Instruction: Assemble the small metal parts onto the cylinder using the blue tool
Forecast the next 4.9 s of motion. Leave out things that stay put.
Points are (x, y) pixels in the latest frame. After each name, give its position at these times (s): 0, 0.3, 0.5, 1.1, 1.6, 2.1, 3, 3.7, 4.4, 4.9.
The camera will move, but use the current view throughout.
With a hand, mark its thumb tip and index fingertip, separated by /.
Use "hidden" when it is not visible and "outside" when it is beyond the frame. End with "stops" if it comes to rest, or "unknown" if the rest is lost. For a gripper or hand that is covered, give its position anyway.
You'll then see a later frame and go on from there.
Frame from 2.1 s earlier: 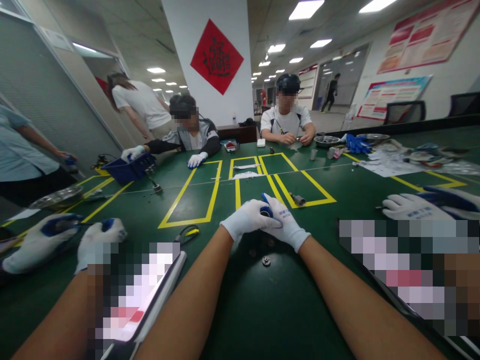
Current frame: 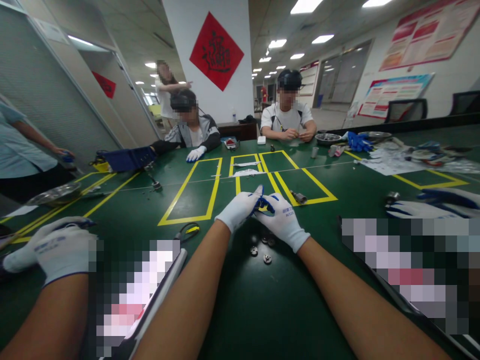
metal cylinder with shaft: (259, 204) (259, 202) (260, 200) (255, 195) (258, 200) stops
small dark metal gear: (254, 240) (254, 240) (254, 240) (260, 243) (266, 245) (266, 205) hidden hidden hidden hidden
right hand: (257, 211)/(258, 202) (260, 208)/(261, 201) (261, 207)/(262, 201) (274, 245)/(271, 235) (269, 241)/(269, 240) (268, 206)/(268, 205) (262, 201)/(263, 197) (259, 204)/(257, 197) stops

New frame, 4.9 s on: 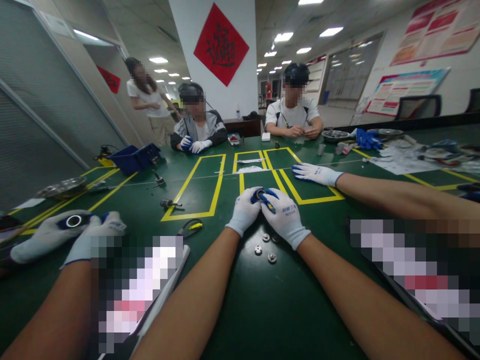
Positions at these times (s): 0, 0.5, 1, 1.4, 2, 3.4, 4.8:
right hand: (264, 203)/(261, 196) (263, 203)/(261, 195) (265, 200)/(264, 196) (265, 200)/(265, 196) (265, 200)/(265, 196) (256, 207)/(263, 218) (255, 206)/(261, 216)

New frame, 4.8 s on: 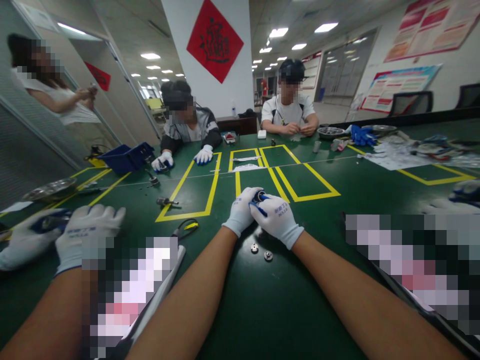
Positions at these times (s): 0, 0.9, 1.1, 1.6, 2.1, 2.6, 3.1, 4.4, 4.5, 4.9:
right hand: (251, 205)/(258, 215) (250, 205)/(257, 216) (250, 206)/(257, 217) (252, 206)/(260, 218) (250, 207)/(257, 217) (251, 205)/(258, 216) (251, 205)/(257, 214) (259, 201)/(259, 190) (259, 202)/(259, 190) (260, 201)/(258, 186)

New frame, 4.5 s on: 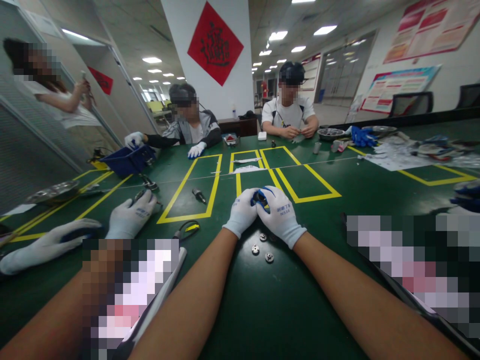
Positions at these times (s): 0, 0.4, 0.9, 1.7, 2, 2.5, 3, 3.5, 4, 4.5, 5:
metal cylinder with shaft: (259, 197) (258, 198) (283, 189) (300, 192) (308, 192) stops
metal cylinder with shaft: (198, 195) (198, 195) (198, 195) (198, 195) (198, 195) (198, 195) (198, 195) (223, 183) (237, 177) (245, 195) (245, 197)
left hand: (257, 201)/(261, 191) (259, 201)/(263, 193) (259, 198)/(254, 187) (257, 191)/(254, 184) (258, 174)/(270, 172) (267, 199)/(278, 189) (257, 163)/(249, 161) (227, 185)/(213, 187) (243, 183)/(238, 182) (253, 198)/(248, 188) (258, 199)/(252, 188)
right hand: (259, 203)/(259, 192) (260, 202)/(259, 188) (285, 194)/(283, 185) (284, 192)/(289, 178) (243, 202)/(251, 172) unknown

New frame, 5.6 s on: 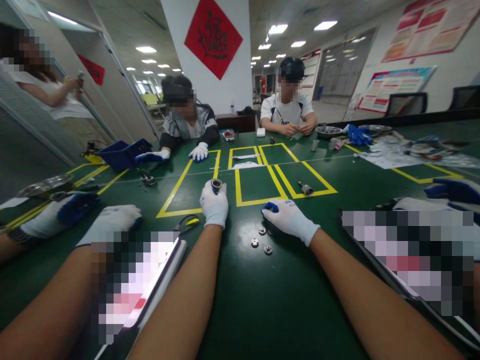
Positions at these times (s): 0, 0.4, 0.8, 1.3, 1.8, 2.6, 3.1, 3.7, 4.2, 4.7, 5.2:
metal cylinder with shaft: (217, 186) (245, 189) (257, 185) (242, 187) (247, 191) (257, 198) (261, 200) stops
left hand: (224, 185)/(219, 183) (253, 189)/(250, 188) (267, 187)/(260, 183) (252, 187)/(247, 186) (258, 194)/(254, 189) (263, 203)/(261, 198) (264, 204)/(264, 198) stops
right hand: (264, 209)/(267, 213) (268, 203)/(270, 209) (267, 200)/(269, 200) (250, 215)/(251, 211) (251, 219)/(254, 219) (266, 198)/(267, 196) (266, 199)/(268, 197) (266, 199)/(269, 192) (266, 198)/(267, 194) stops

